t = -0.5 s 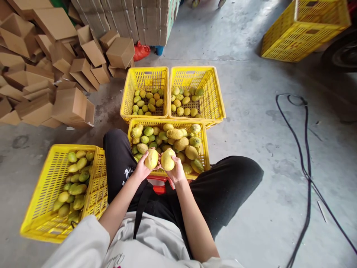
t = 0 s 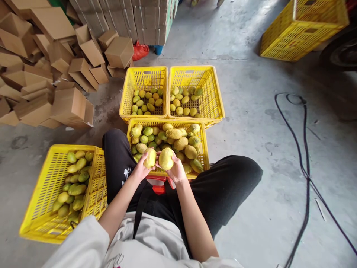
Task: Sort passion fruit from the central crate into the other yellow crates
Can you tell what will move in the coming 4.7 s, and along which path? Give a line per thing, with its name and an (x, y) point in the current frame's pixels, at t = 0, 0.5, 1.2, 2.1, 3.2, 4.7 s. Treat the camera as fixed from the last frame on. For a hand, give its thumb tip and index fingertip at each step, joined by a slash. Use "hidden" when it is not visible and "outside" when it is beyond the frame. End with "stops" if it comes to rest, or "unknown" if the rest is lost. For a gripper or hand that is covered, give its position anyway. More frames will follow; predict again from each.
right hand: (171, 157)/(168, 149) (172, 154)/(169, 147) (170, 155)/(166, 147) (172, 154)/(164, 150) (176, 152)/(166, 150) (171, 155)/(167, 148)

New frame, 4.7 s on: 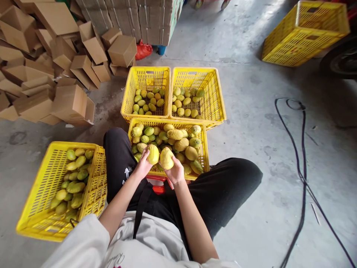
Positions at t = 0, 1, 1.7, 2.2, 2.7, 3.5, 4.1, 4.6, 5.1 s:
yellow passion fruit: (152, 154) (151, 158) (153, 102) hidden hidden hidden hidden hidden hidden
yellow passion fruit: (166, 159) (164, 160) (192, 105) (190, 104) stops
left hand: (149, 150)/(150, 144) (151, 152)/(152, 150) (141, 97)/(147, 103) (160, 178)/(158, 170) (157, 174)/(154, 172) (158, 175)/(155, 171) (158, 167)/(156, 164) (149, 142)/(146, 137) (156, 146)/(152, 138)
right hand: (173, 156)/(168, 149) (170, 152)/(167, 151) (202, 109)/(199, 107) unknown

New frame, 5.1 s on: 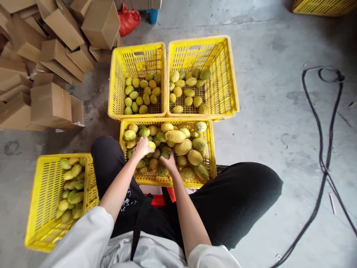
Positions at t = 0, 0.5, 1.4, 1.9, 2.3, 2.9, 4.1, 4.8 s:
yellow-green passion fruit: (151, 146) (139, 178) (146, 174) (147, 169) (148, 175) (151, 175) (149, 169) (150, 165)
green passion fruit: (166, 154) (186, 176) (178, 181) (171, 174) (171, 177) (174, 181) (170, 175) (172, 171)
left hand: (152, 151)/(147, 142) (134, 176)/(146, 168) (144, 164)/(151, 166) (141, 161)/(150, 161) (145, 164)/(155, 167) (149, 165)/(158, 166) (144, 161)/(152, 159) (144, 162)/(151, 152)
right hand: (161, 157)/(165, 151) (193, 163)/(178, 156) (180, 170)/(176, 169) (178, 171)/(173, 164) (175, 168)/(169, 165) (175, 174)/(172, 168) (178, 175)/(170, 162) (177, 174)/(174, 157)

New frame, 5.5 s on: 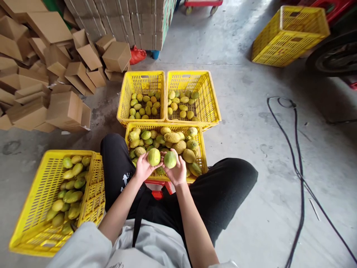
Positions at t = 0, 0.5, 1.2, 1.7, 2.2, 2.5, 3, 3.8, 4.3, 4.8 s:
yellow-green passion fruit: (154, 156) (155, 159) (155, 159) (156, 157) (158, 163) (155, 157) (156, 161) (154, 161) (152, 156) (155, 160)
left hand: (147, 152)/(154, 148) (154, 154)/(155, 150) (152, 153)/(156, 149) (151, 153)/(155, 149) (157, 157)/(160, 153) (152, 152)/(156, 149) (154, 154)/(157, 153) (154, 154)/(155, 153) (148, 151)/(153, 151) (154, 155)/(156, 151)
right hand: (177, 155)/(172, 150) (173, 159)/(170, 152) (175, 154)/(169, 153) (179, 154)/(171, 154) (177, 157)/(172, 157) (183, 154)/(175, 152) (172, 155)/(169, 154) (164, 159)/(166, 158) (173, 157)/(172, 153) (169, 157)/(169, 155)

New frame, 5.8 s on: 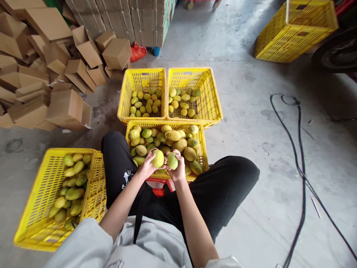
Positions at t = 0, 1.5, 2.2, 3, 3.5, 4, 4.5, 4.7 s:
right hand: (175, 155)/(175, 152) (174, 153)/(171, 148) (175, 153)/(174, 148) (176, 153)/(174, 149) (172, 154)/(170, 151) (170, 156)/(172, 151) (167, 156)/(169, 152) (172, 154)/(171, 152)

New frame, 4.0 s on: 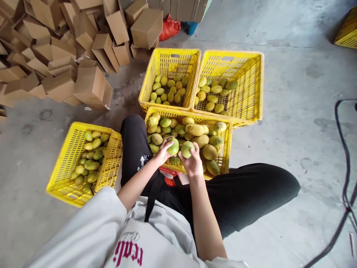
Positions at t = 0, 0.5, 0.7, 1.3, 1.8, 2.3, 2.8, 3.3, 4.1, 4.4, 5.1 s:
left hand: (174, 142)/(173, 139) (173, 145)/(175, 140) (172, 144)/(175, 138) (176, 143)/(178, 140) (171, 140)/(175, 135) (173, 140)/(176, 138) (172, 139)/(172, 137) (170, 139)/(175, 139) (167, 140)/(173, 137) (170, 138)/(172, 136) (167, 139)/(173, 138)

